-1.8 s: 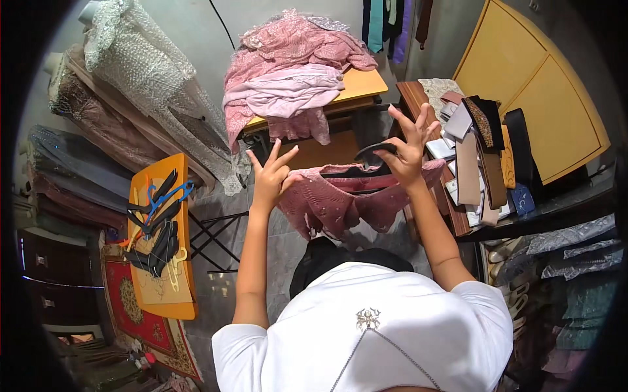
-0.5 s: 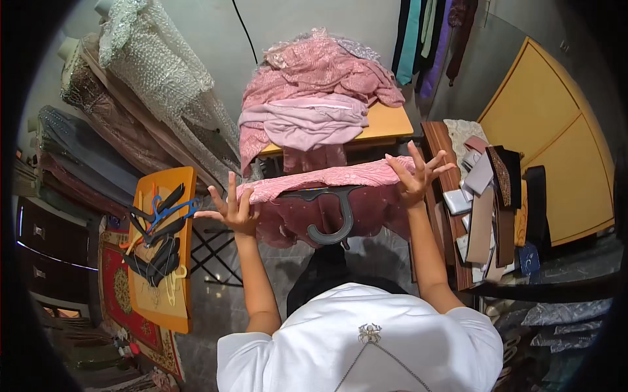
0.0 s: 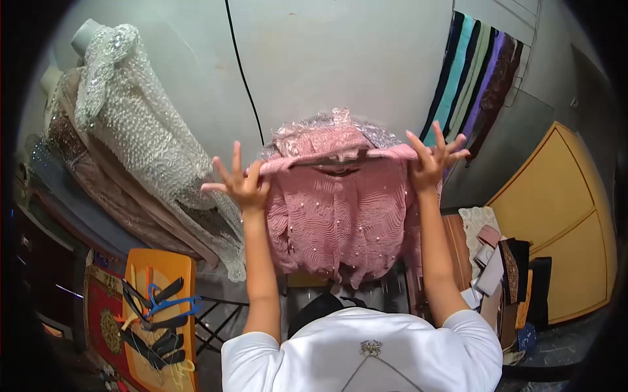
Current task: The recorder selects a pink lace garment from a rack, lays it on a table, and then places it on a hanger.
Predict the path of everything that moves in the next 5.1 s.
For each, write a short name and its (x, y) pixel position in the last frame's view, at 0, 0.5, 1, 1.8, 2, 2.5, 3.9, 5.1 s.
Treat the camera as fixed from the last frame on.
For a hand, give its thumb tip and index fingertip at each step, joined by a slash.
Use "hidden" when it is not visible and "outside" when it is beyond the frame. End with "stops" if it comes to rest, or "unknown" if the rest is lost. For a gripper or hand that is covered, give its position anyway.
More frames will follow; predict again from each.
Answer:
pink lace blouse: (337, 216) (335, 197) (339, 186) (340, 190) (341, 190) (340, 189) (341, 191) (345, 186)
black plastic hanger: (339, 162) (333, 123) stops
left hand: (264, 168)/(263, 165) (291, 142)/(281, 138) (314, 144)/(317, 140) (357, 152)/(354, 148) (349, 137)/(349, 132) (348, 135)/(346, 130) (343, 162)/(337, 154) (344, 153)/(347, 147)
right hand: (415, 147)/(404, 138) (367, 132)/(369, 121) (358, 157)/(348, 149) (363, 146)/(356, 142) (363, 144)/(355, 140) (366, 144)/(357, 138) (349, 156)/(355, 153) (392, 150)/(401, 144)

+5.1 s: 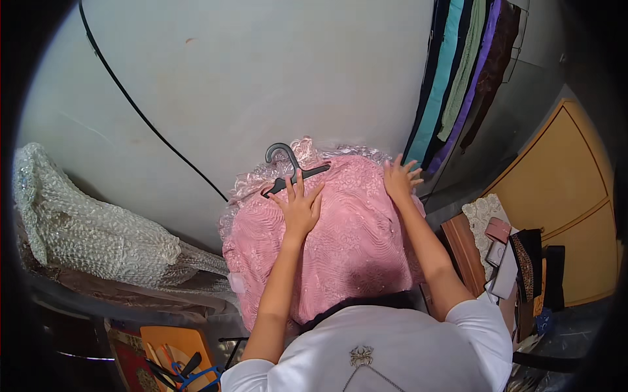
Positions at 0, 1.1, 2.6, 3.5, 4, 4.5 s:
pink lace blouse: (329, 233) (327, 248) (336, 249) (333, 254) (340, 261) (349, 254)
left hand: (318, 197)/(319, 187) (328, 209)/(330, 193) (367, 278)/(373, 262) (358, 301)/(369, 282) (372, 263)/(381, 251) (379, 222)/(388, 213)
right hand: (374, 171)/(384, 158) (358, 229)/(349, 215) (370, 297)/(375, 282) (372, 298)/(387, 283) (407, 278)/(409, 268) (388, 277)/(389, 269)

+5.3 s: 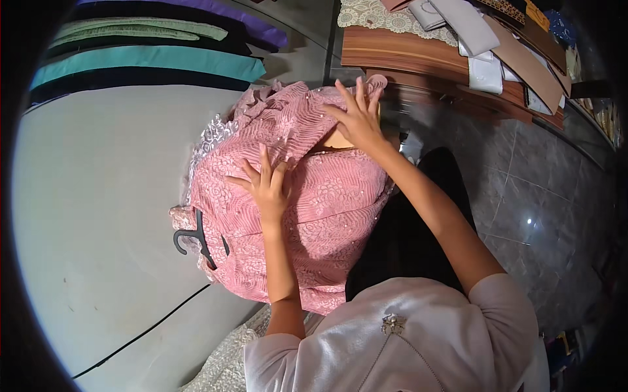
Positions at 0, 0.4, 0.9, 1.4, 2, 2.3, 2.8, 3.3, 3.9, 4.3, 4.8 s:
pink lace blouse: (296, 206) (297, 210) (298, 211) (292, 213) (293, 206) (291, 204) (288, 216) (287, 220) (288, 222) (298, 231) (301, 237)
left hand: (284, 167)/(281, 166) (288, 185)/(282, 184) (297, 144)/(281, 128) (358, 158)/(355, 134) (368, 159)/(356, 131) (363, 152)/(351, 125) (315, 165)/(299, 147) (262, 189)/(244, 175) (307, 243)/(283, 243) (345, 252)/(326, 257) (362, 260)/(348, 272)
right hand: (338, 124)/(324, 109) (375, 161)/(369, 148) (336, 144)/(329, 127) (380, 131)/(380, 109) (388, 114)/(397, 94) (383, 138)/(386, 120) (377, 104)/(386, 82) (276, 166)/(265, 145) (303, 190)/(284, 170) (305, 215)/(278, 214) (268, 230)/(243, 233)

